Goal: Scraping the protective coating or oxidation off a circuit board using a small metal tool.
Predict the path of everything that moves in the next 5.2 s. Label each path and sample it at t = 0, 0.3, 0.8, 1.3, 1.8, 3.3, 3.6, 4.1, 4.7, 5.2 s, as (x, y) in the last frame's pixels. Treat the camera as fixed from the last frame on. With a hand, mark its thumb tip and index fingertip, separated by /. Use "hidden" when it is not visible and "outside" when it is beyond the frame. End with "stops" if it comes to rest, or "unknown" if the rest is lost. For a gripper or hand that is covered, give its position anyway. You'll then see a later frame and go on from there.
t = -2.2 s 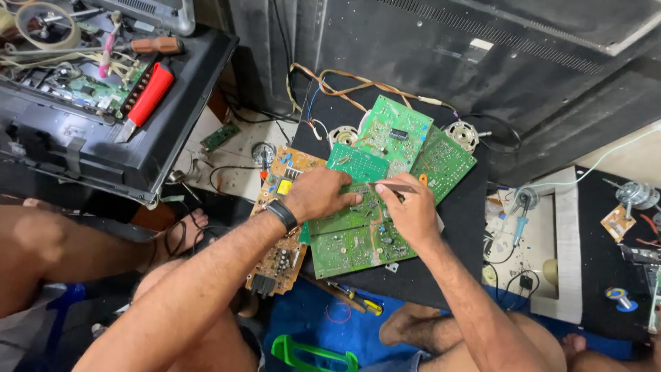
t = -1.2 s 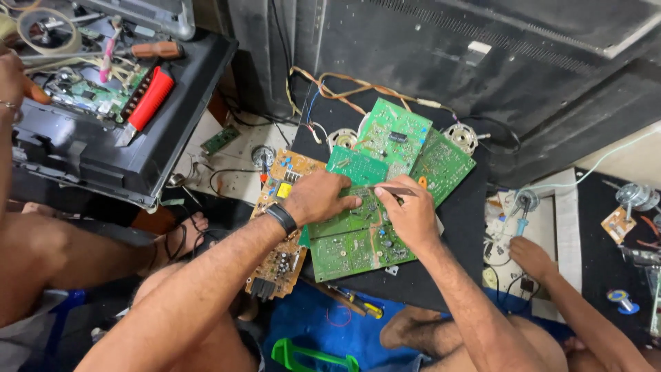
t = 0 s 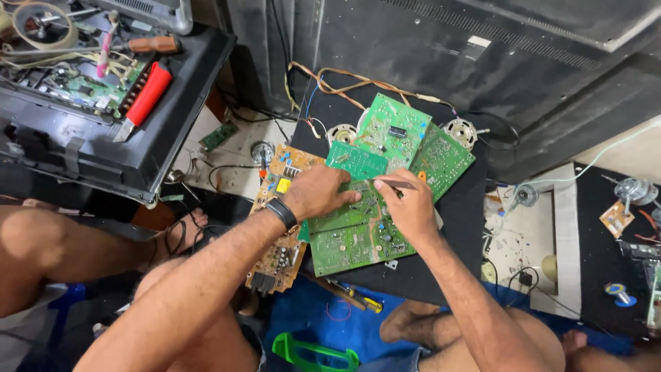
olive-green circuit board with copper stripe: (362, 227) (362, 227) (375, 219) (396, 196) (416, 162) (428, 184) (425, 183) (444, 172) (450, 165) (418, 146)
flat metal scraper blade: (393, 184) (393, 186) (455, 170) (498, 168) hidden (524, 175) (520, 174) (526, 183) hidden hidden
left hand: (357, 197)/(342, 192) (358, 196)/(342, 192) (366, 190)/(345, 190) (371, 171)/(356, 174) (382, 153)/(372, 163) (369, 177)/(372, 176) (371, 177)/(372, 176) (358, 167)/(346, 172) (365, 204)/(373, 179) (348, 146)/(357, 152)
right hand: (378, 184)/(376, 181) (376, 188)/(374, 185) (455, 165)/(440, 163) (501, 158)/(464, 153) (479, 161)/(451, 148) (521, 151)/(480, 180) (514, 150)/(478, 179) (521, 153)/(496, 161) (506, 158)/(486, 158) (484, 153)/(460, 156)

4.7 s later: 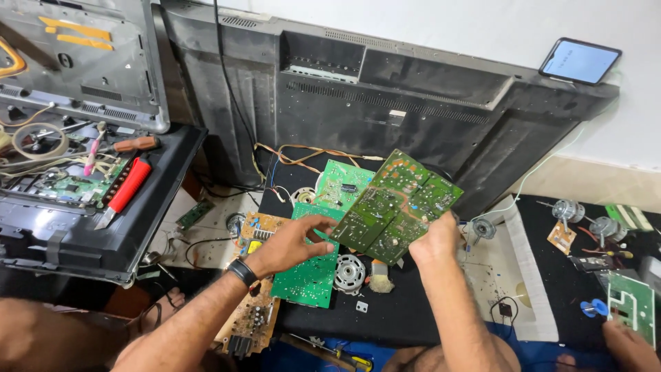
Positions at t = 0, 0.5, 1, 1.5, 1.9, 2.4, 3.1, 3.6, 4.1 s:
olive-green circuit board with copper stripe: (397, 207) (368, 196) (352, 199) stops
left hand: (330, 250)/(335, 227) (310, 203)/(320, 207) (298, 196)/(306, 201) (298, 196)/(304, 203) (301, 198)/(307, 204) stops
right hand: (442, 195)/(428, 198) (420, 193)/(403, 199) (409, 195)/(394, 203) stops

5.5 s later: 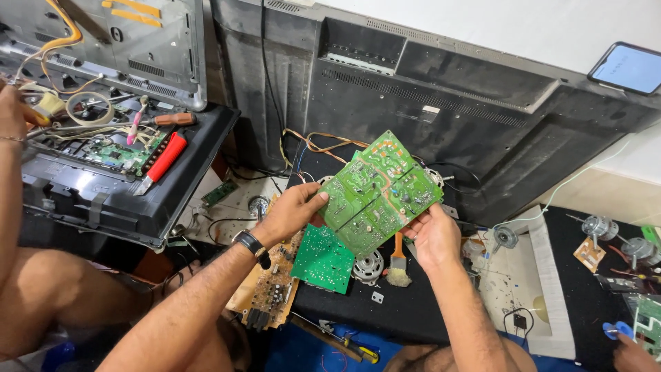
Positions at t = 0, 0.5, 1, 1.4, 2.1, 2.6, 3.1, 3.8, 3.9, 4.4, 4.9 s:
olive-green circuit board with copper stripe: (379, 193) (381, 197) (383, 199) (381, 205) (373, 222) (355, 212) (352, 221) (359, 226) (358, 227) (364, 233) (364, 236)
flat metal scraper blade: (449, 211) (452, 211) (453, 211) (452, 211) (441, 209) (417, 206) (389, 223) (399, 223) (397, 223) (394, 211) (386, 220)
left hand: (329, 197)/(331, 205) (332, 203)/(335, 203) (331, 203)/(337, 207) (340, 213)/(341, 215) (342, 221)/(332, 230) (336, 216)/(325, 226) (325, 230)/(314, 241) (325, 214)/(313, 226) (322, 207)/(315, 217) (328, 226)/(321, 239) (339, 222)/(328, 234)
right hand: (431, 192)/(417, 200) (434, 190)/(422, 199) (434, 189)/(423, 198) (435, 191)/(423, 198) (424, 193)/(419, 207) (408, 203)/(400, 215) (383, 227)/(376, 222) (385, 224)/(386, 229) (384, 222)/(386, 224) (379, 215)/(383, 215) (382, 226)/(374, 221)

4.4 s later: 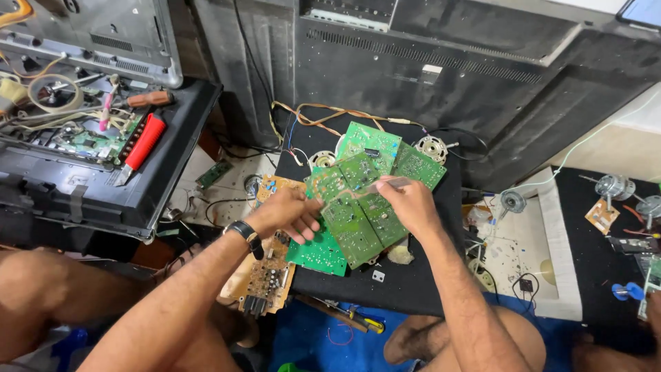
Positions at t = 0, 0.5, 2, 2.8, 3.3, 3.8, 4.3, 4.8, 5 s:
flat metal scraper blade: (390, 184) (382, 194) hidden hidden (385, 198) (376, 195) (386, 197) (388, 207) (389, 207)
left hand: (321, 203)/(315, 217) (332, 198)/(322, 211) (338, 210)/(330, 234) (321, 190)/(319, 207) (327, 205)/(318, 213) (328, 209)/(317, 214) (327, 209)/(318, 216) (327, 211)/(314, 220) (326, 211)/(313, 221)
right hand: (375, 188)/(379, 188) (378, 201)/(369, 196) (338, 327)/(346, 324) (429, 280)/(434, 281) (375, 212)/(375, 213) (367, 205)/(366, 204) (378, 206)/(378, 204) (384, 212)/(379, 210) (384, 213)/(379, 211)

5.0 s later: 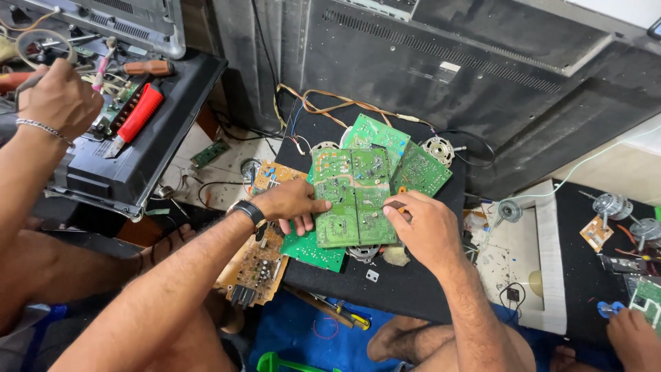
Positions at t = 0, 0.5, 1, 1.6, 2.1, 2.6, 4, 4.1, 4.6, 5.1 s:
right hand: (390, 211)/(385, 208) (386, 213)/(380, 210) (386, 212)/(382, 210) (389, 213)/(386, 215) (388, 220)/(384, 217) (387, 223)/(381, 222) (389, 221)/(383, 217) stops

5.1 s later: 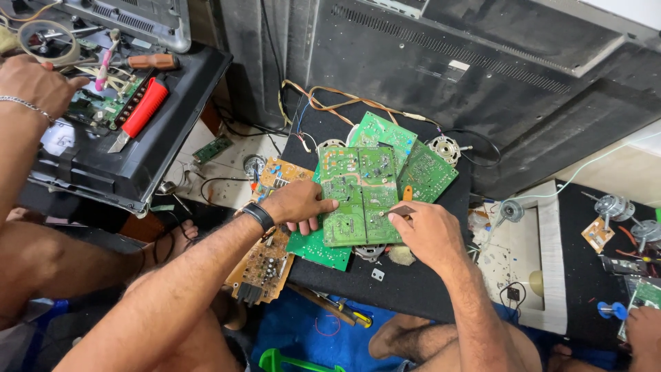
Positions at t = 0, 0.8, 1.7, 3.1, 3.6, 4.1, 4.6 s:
flat metal scraper blade: (401, 211) (402, 212) (407, 216) (429, 202) (431, 197) (404, 201) (382, 185)
left hand: (332, 204)/(315, 213) (332, 205)/(316, 213) (321, 201)/(313, 207) (375, 214)/(374, 210) (359, 202)/(349, 196) (333, 228)/(323, 168) (336, 229)/(324, 168)
right hand: (395, 217)/(391, 217) (394, 218)/(388, 215) (401, 226)/(398, 226) (418, 208)/(423, 221) (417, 205)/(426, 220) (393, 213)/(390, 210) (372, 199)/(366, 194)

